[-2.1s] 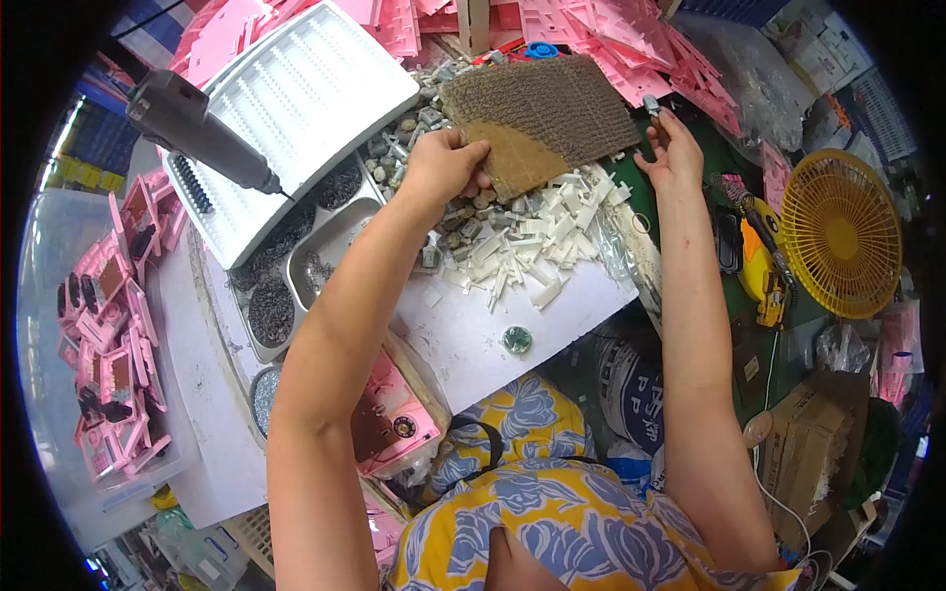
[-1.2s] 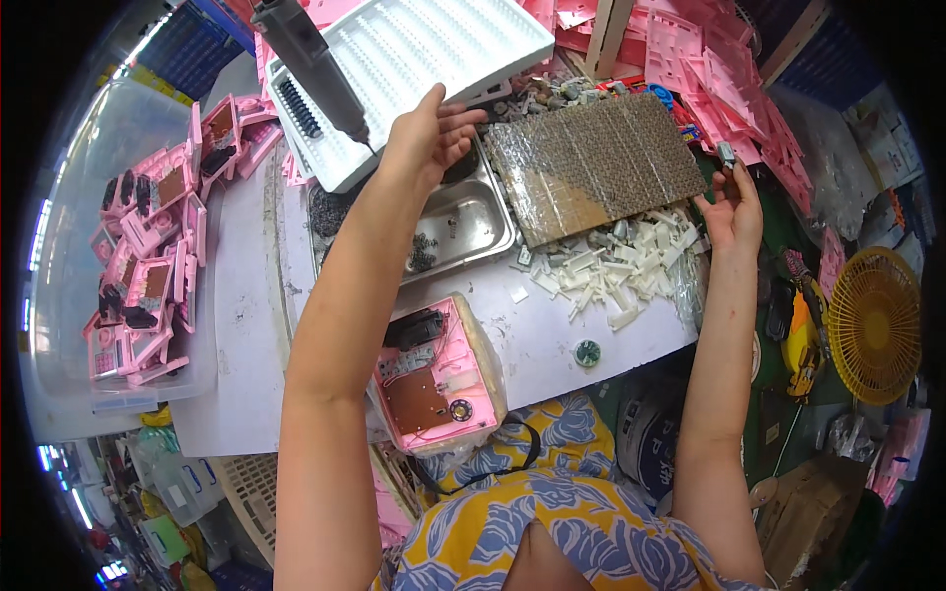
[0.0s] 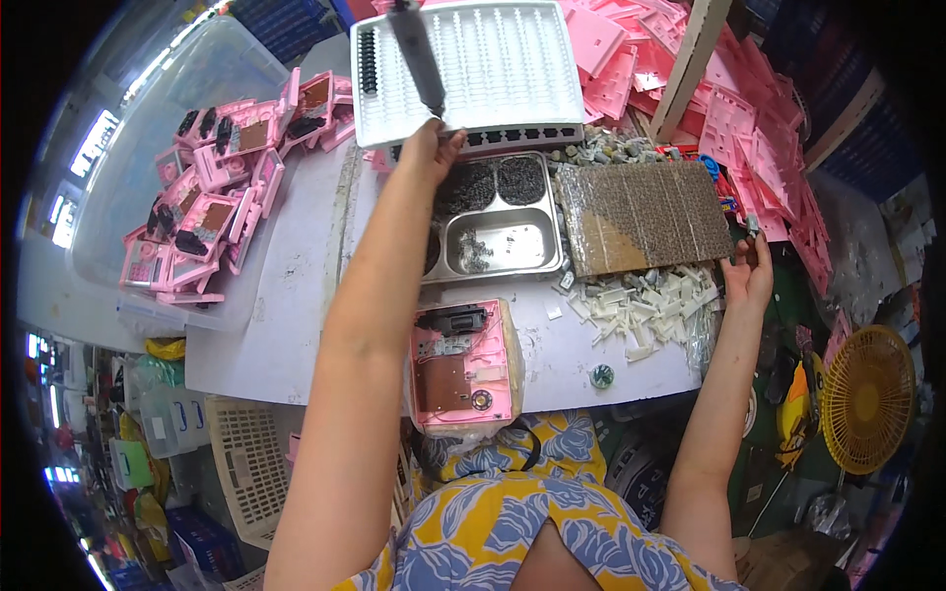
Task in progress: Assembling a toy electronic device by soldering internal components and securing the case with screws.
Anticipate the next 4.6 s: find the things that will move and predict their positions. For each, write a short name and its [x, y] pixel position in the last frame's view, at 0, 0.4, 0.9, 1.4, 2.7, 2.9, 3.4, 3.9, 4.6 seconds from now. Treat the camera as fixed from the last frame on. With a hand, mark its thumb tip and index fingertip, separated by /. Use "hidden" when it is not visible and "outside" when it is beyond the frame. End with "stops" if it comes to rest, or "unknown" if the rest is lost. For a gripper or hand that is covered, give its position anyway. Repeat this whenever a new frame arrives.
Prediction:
taped brown cardboard sheet: [645, 217] [645, 217] [638, 214] [636, 217] [633, 209] [635, 194] [628, 193] stops
white ribbed screw tray: [466, 69] [472, 85] [472, 85] [467, 97] [463, 136] stops
small silver motor: [752, 223] [755, 225] [741, 217] [742, 222] [737, 214] [739, 208] [732, 201] [704, 317] [670, 346]
left hand: [437, 118]/[444, 125] [528, 203]/[525, 220] [575, 264]/[556, 244] [451, 167]/[454, 154] [568, 285]/[566, 267] [577, 245]/[583, 232] [563, 245]/[562, 237] [620, 235]/[613, 227] [607, 214]/[602, 206]
right hand: [758, 235]/[756, 232] [761, 238]/[759, 234] [747, 230]/[747, 225] [752, 231]/[748, 231] [742, 224]/[744, 222] [744, 220]/[747, 217] [738, 213]/[740, 208] [704, 332]/[705, 323] [665, 365]/[671, 329]

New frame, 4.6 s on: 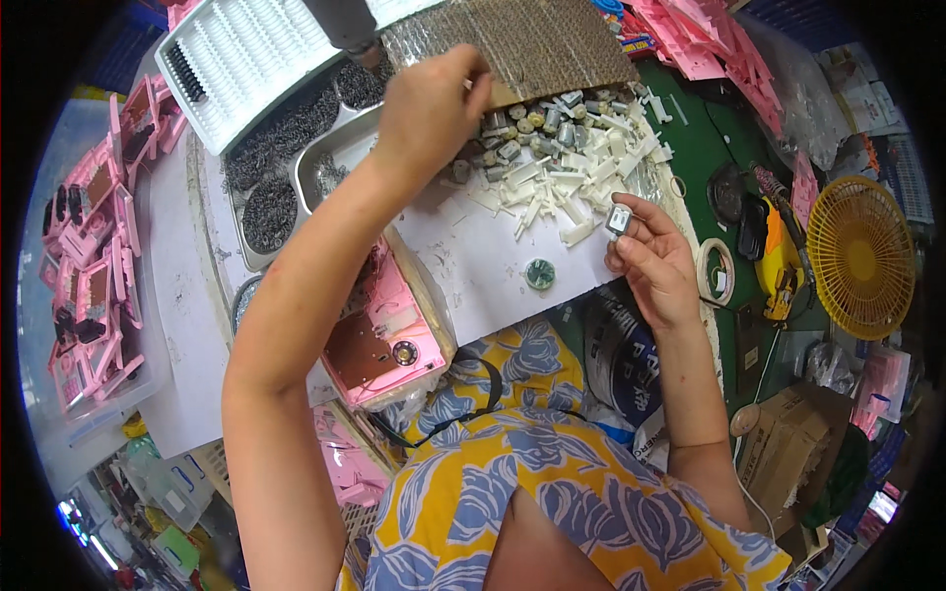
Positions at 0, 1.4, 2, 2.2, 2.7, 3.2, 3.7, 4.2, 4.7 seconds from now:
taped brown cardboard sheet: [511, 50] [502, 65] [511, 56] [510, 57] [536, 77] [498, 78] stops
small silver motor: [618, 219] [604, 231] [596, 219] [607, 239] [589, 225] [549, 267] [518, 288] [457, 320] [454, 351]
left hand: [487, 76]/[479, 70] [513, 149]/[507, 134] [493, 101]/[484, 90] [510, 97]/[499, 90] [513, 89]/[498, 78] [441, 215]/[445, 200] [460, 352]/[456, 315] [454, 349]/[426, 300] [448, 366]/[427, 355]
right hand: [618, 243]/[613, 196] [599, 259]/[595, 210] [593, 247]/[590, 200] [602, 266]/[601, 219] [587, 251]/[584, 206] [561, 287]/[549, 252] [521, 320]/[509, 267] [470, 342]/[453, 295] [464, 365]/[447, 339]

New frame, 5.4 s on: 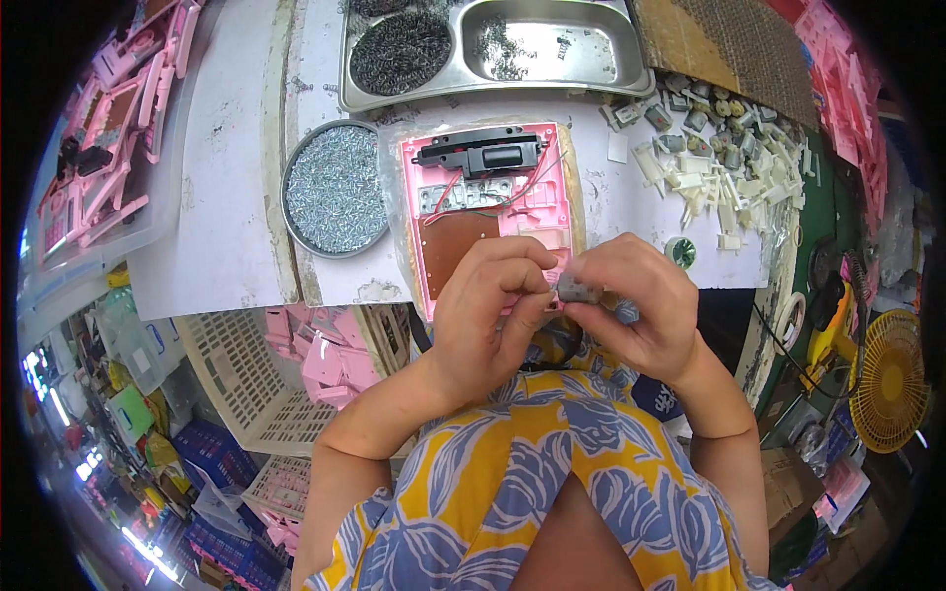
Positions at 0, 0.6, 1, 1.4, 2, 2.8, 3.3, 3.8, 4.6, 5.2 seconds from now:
small silver motor: [578, 288] [601, 249] [544, 196] stops
black soldering iron: [857, 297] [857, 297] [857, 297] [857, 297] [857, 297] [857, 297] [857, 297] [822, 291] [663, 274] [650, 282]
left hand: [548, 300]/[544, 281] [504, 207]/[495, 197] [452, 214]/[451, 204] [471, 195]/[465, 185] [494, 214]/[487, 196] [530, 250]/[542, 216] [488, 219]/[497, 213] [515, 218]/[513, 212] [523, 215]/[521, 201] [522, 213]/[520, 202]
right hand: [567, 308]/[567, 271] [603, 272]/[602, 234] [557, 215]/[550, 184] [547, 222]/[545, 185] [521, 195]/[526, 183] [560, 251]/[557, 237] [803, 299]/[824, 285] [860, 388]/[855, 380] [640, 280]/[656, 247] [627, 287]/[644, 262]

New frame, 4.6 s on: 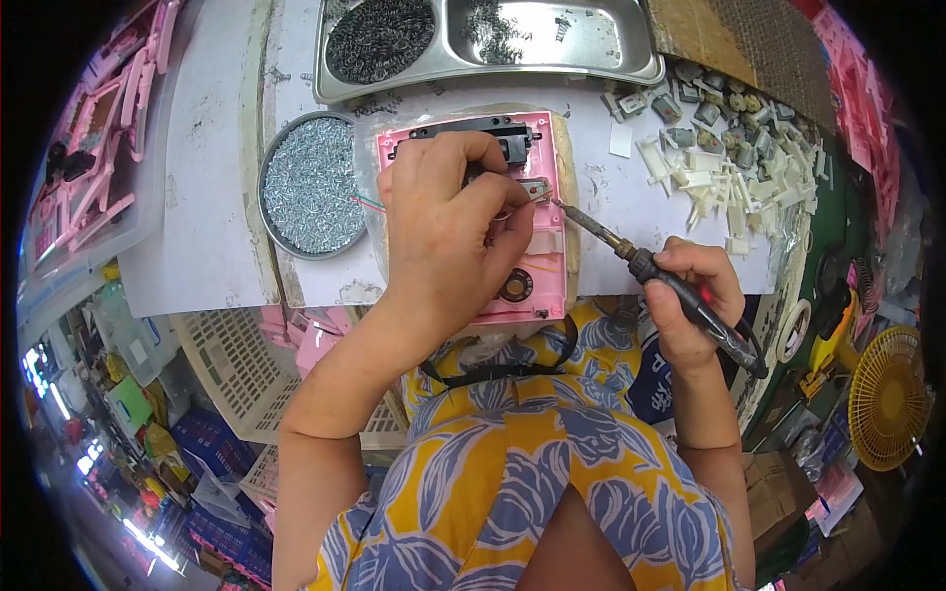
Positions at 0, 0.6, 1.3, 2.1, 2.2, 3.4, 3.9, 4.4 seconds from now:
black soldering iron: [668, 287] [652, 296] [673, 285] [649, 274] [647, 280] [633, 178] [536, 155] [610, 209]
left hand: [515, 213]/[513, 199] [514, 211]/[512, 200] [516, 204]/[511, 194] [522, 203]/[517, 194] [524, 202]/[517, 194] [488, 207]/[482, 202] [485, 214]/[483, 202] [457, 193]/[448, 193]
right hand: [642, 289]/[662, 254] [627, 295]/[647, 271] [650, 287]/[675, 263] [620, 276]/[641, 250] [618, 277]/[640, 252] [600, 224]/[634, 133] [501, 197]/[511, 89] [571, 233]/[609, 158]

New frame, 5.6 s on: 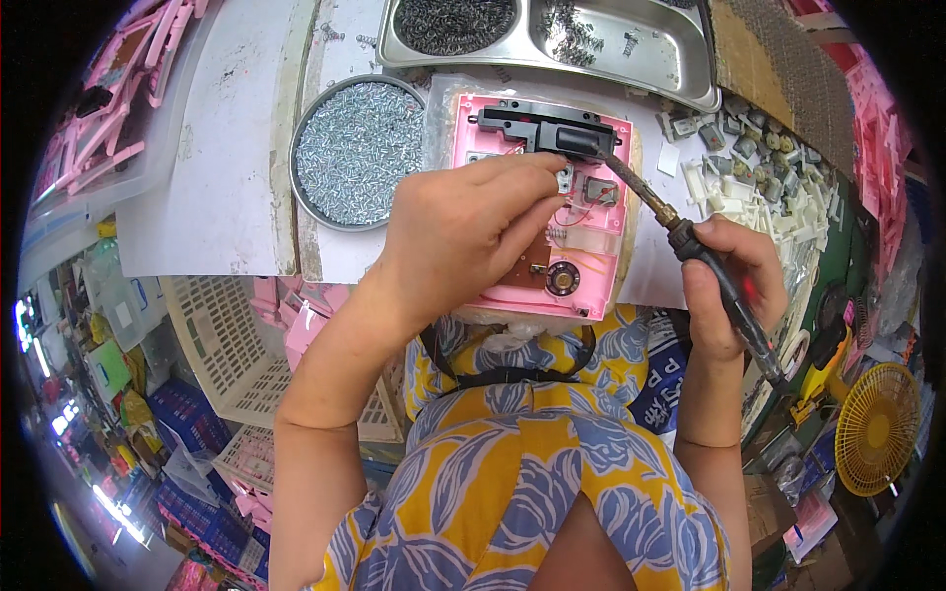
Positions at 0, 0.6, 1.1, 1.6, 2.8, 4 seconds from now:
black soldering iron: [701, 257] [676, 262] [667, 256] [668, 265] [635, 273] [619, 148]
left hand: [549, 200]/[548, 186] [536, 167]/[524, 161] stops
right hand: [680, 267]/[705, 224] [658, 267]/[673, 231] [643, 259]/[663, 223] [642, 273]/[666, 239] [615, 257]/[630, 233] [583, 166]/[578, 87]

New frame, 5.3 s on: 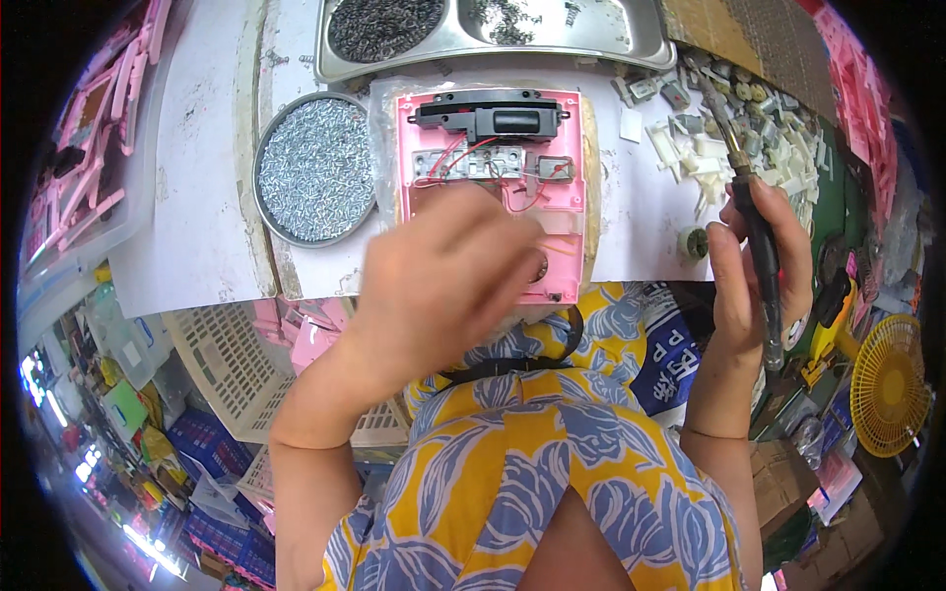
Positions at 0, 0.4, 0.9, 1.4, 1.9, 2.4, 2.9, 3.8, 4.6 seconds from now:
small silver motor: [554, 168] [549, 162] [548, 130] stops
black soldering iron: [751, 214] [770, 245] [731, 217] [607, 197] [683, 224] [696, 290] [688, 290] [709, 288] [703, 293]
pink toy case with electronics: [491, 195] [490, 189] [502, 170] stops
left hand: [519, 244]/[523, 225] [543, 243]/[546, 233] [538, 227]/[540, 220] [545, 219]/[540, 209] [543, 216]/[542, 201] [555, 220]/[550, 205] [554, 219]/[550, 205] [540, 235]/[561, 216] [538, 218]/[562, 210]
right hand: [700, 222]/[745, 171] [722, 243]/[769, 202] [663, 227]/[705, 155] [583, 207]/[573, 139] [619, 230]/[646, 166] [674, 297]/[678, 261] [659, 295]/[660, 258] [688, 299]/[695, 257] [683, 302]/[689, 264]

